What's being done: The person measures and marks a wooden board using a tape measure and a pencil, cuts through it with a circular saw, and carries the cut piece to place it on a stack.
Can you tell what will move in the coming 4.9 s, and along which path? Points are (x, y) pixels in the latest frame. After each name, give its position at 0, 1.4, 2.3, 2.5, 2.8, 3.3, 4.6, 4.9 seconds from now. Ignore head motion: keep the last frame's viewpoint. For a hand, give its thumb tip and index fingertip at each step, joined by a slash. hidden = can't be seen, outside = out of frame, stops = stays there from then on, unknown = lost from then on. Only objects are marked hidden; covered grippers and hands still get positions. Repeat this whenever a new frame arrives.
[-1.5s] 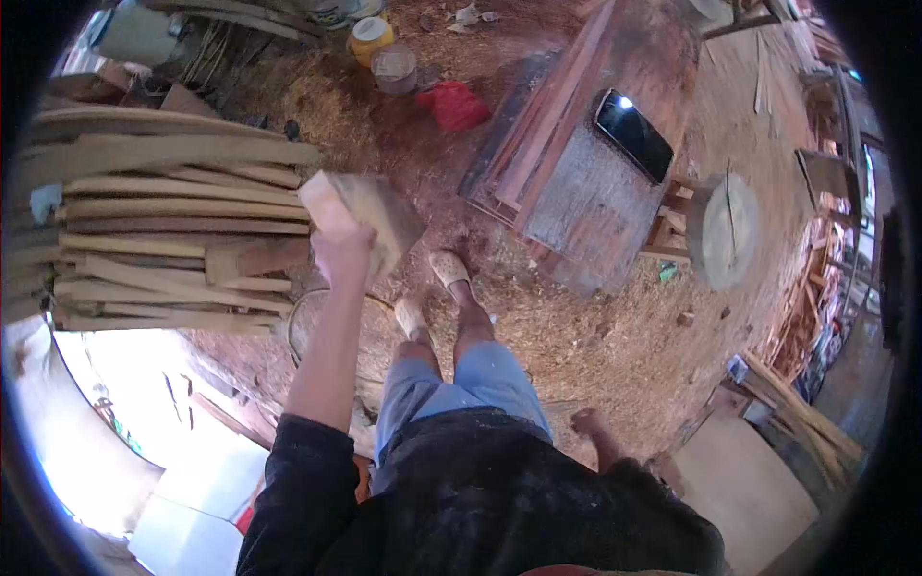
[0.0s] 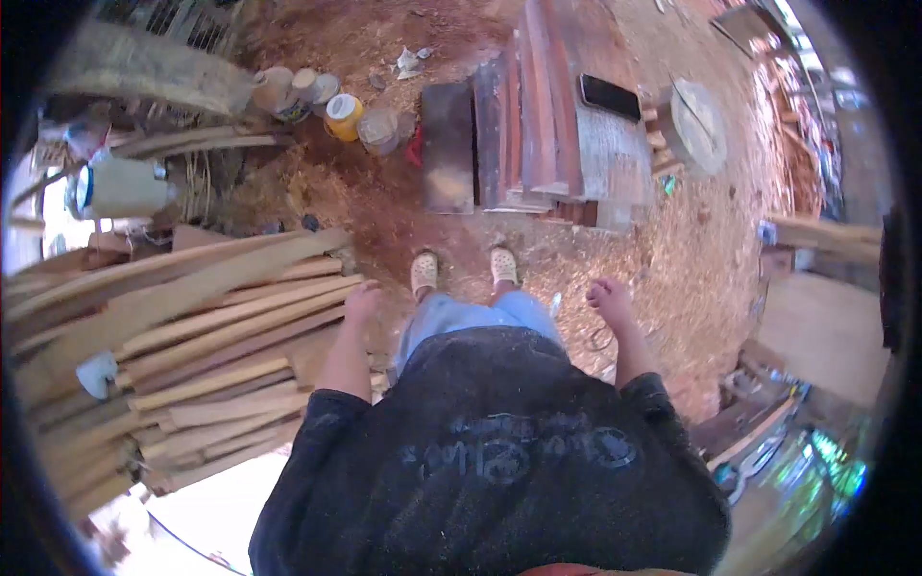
long dark wooden board: hidden (738, 462) (738, 462) (738, 462) (738, 462) (680, 462) (677, 462) (673, 458)
left hand: (376, 290)/(374, 283) (518, 292)/(512, 287) (684, 330)/(682, 326) (723, 380)/(718, 376) (699, 384)/(696, 374) (670, 399)/(668, 392) (679, 446)/(678, 441) (685, 424)/(683, 418)
right hand: (593, 287)/(590, 284) (530, 448)/(528, 449) (607, 445)/(601, 448) (637, 460)/(632, 460) (684, 490)/(682, 486) (690, 490)/(688, 486) (608, 517)/(606, 512) (604, 510)/(597, 507)

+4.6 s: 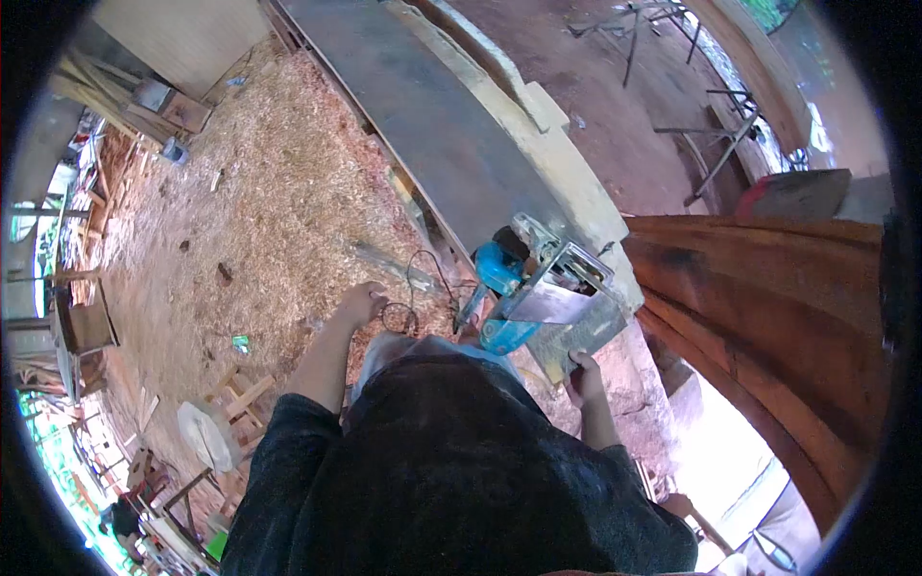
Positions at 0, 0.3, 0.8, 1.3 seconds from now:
long dark wooden board: (429, 147) (435, 134) (406, 88) (406, 88)
blue circular saw: (536, 285) (536, 285) (517, 299) (526, 285)
left hand: (383, 299)/(382, 292) (352, 318)/(352, 312) (291, 310)/(294, 306) (290, 240)/(293, 239)
right hand: (573, 354)/(567, 350) (566, 351)/(568, 353) (440, 272)/(456, 263) (481, 268)/(490, 271)

